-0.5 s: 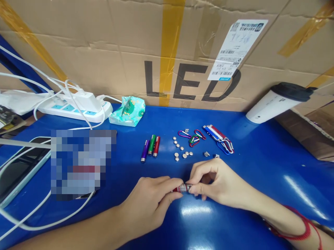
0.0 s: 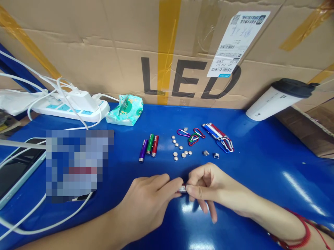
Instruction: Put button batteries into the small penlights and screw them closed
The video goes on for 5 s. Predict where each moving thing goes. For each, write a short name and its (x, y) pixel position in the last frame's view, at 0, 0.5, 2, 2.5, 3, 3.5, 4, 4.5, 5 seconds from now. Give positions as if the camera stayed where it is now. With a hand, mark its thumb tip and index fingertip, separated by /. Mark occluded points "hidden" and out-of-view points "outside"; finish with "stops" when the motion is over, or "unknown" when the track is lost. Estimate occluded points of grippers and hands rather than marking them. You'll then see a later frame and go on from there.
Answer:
red penlight body: (172, 190) (172, 182) (162, 166) (166, 177) (168, 181) (165, 174) (168, 180) (164, 181) (166, 185)
silver penlight end cap: (186, 189) (185, 180) (211, 244) (192, 168) (193, 166) (185, 167) (190, 166) (182, 172) (185, 175)
left hand: (177, 189)/(180, 189) (175, 181)/(188, 175) (167, 161)/(170, 172) (175, 174)/(177, 179) (178, 177)/(183, 179) (174, 174)/(180, 172) (179, 179)/(185, 182) (174, 175)/(174, 191) (175, 178)/(161, 198)
right hand: (184, 200)/(191, 199) (183, 189)/(188, 187) outside/(200, 248) (189, 175)/(185, 167) (194, 171)/(187, 165) (197, 171)/(186, 170) (192, 170)/(180, 159) (188, 177)/(181, 170) (186, 180)/(185, 179)

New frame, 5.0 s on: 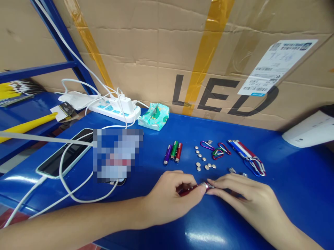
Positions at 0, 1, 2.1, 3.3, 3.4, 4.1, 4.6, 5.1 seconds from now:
red penlight body: (193, 190) (186, 172) (194, 185) (195, 194) (195, 194) (193, 192) (194, 193) (195, 195)
silver penlight end cap: (210, 186) (206, 181) (213, 183) (214, 197) (213, 197) (210, 195) (211, 195) (212, 197)
left hand: (203, 185)/(188, 200) (192, 168)/(190, 184) (205, 186)/(207, 193) (205, 195)/(209, 202) (204, 196)/(208, 204) (202, 193)/(206, 201) (204, 195)/(206, 202) (204, 198)/(206, 205)
right hand: (212, 191)/(210, 190) (211, 186)/(206, 181) (214, 182)/(214, 184) (209, 196)/(214, 198) (208, 195)/(214, 200) (205, 197)/(215, 202) (209, 204)/(214, 202) (211, 208)/(217, 207)

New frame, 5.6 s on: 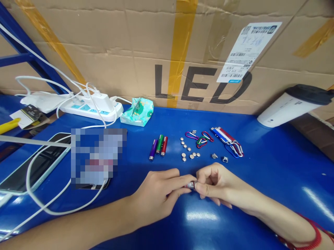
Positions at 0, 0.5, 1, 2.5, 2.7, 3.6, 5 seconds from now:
red penlight body: (178, 186) (176, 178) (178, 186) (178, 182) (177, 179) (176, 179) (177, 185)
silver penlight end cap: (193, 185) (192, 176) (194, 187) (192, 180) (192, 176) (192, 178) (192, 185)
left hand: (187, 186)/(195, 188) (184, 176)/(192, 181) (186, 186)/(193, 192) (185, 184)/(194, 182) (185, 179)/(193, 179) (186, 179)/(191, 177) (184, 185)/(191, 190)
right hand: (189, 192)/(203, 197) (192, 182)/(196, 175) (192, 186)/(195, 190) (188, 184)/(201, 187) (190, 178)/(195, 177) (201, 178)/(193, 177) (195, 182)/(194, 189)

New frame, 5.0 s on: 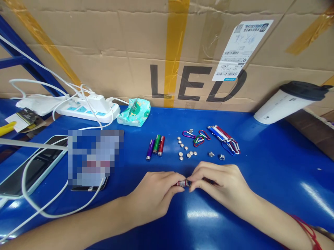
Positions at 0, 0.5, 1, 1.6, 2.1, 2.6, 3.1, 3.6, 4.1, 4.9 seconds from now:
red penlight body: (174, 184) (175, 184) (175, 187) (175, 187) (175, 186) (173, 182) (166, 169) (164, 163) (165, 163) (166, 165)
silver penlight end cap: (188, 183) (188, 182) (189, 187) (189, 186) (188, 184) (186, 180) (177, 161) (174, 155) (174, 155) (176, 158)
left hand: (181, 184)/(187, 189) (180, 185)/(185, 188) (181, 189)/(185, 191) (180, 188)/(186, 188) (182, 187)/(191, 182) (180, 182)/(189, 180) (175, 163)/(179, 163) (173, 158)/(175, 157) (174, 159)/(174, 156) (175, 160)/(175, 156)
right hand: (191, 180)/(191, 188) (188, 181)/(190, 187) (184, 187)/(195, 196) (184, 185)/(199, 199) (181, 192)/(198, 195) (182, 187)/(198, 193) (197, 151)/(207, 170) (201, 155)/(222, 178) (202, 155)/(221, 180) (209, 153)/(218, 177)

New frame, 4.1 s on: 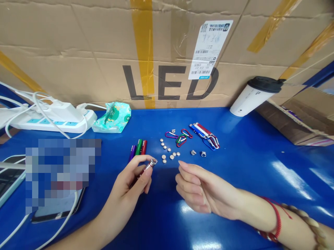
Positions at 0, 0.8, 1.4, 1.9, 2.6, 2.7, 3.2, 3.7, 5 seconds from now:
silver penlight end cap: (153, 162) (155, 164) (156, 165) (157, 165) (157, 165) (157, 165) (157, 165) stops
left hand: (152, 166)/(154, 162) (154, 167)/(155, 162) (154, 169)/(157, 165) (154, 169)/(157, 164) (154, 170)/(157, 162) (154, 170)/(157, 162) (154, 169)/(156, 164) (154, 170)/(157, 164) (155, 171)/(159, 169)
right hand: (178, 159)/(197, 183) (183, 156)/(193, 180) (177, 167)/(163, 174) (178, 175)/(168, 182) (182, 187)/(186, 201) (182, 189)/(185, 201) (178, 174)/(164, 173) (180, 174)/(167, 169) (182, 165)/(170, 157)

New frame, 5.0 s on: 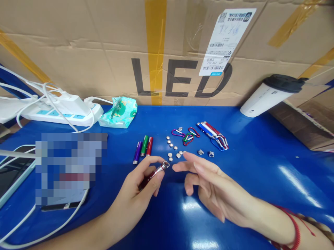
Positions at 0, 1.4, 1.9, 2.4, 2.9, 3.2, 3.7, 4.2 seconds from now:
right hand: (193, 164)/(180, 156) (193, 165)/(178, 156) (192, 166)/(181, 156) (192, 167)/(181, 157) (191, 173)/(186, 179) (193, 178)/(191, 184) (194, 178)/(193, 185) (196, 166)/(194, 178)

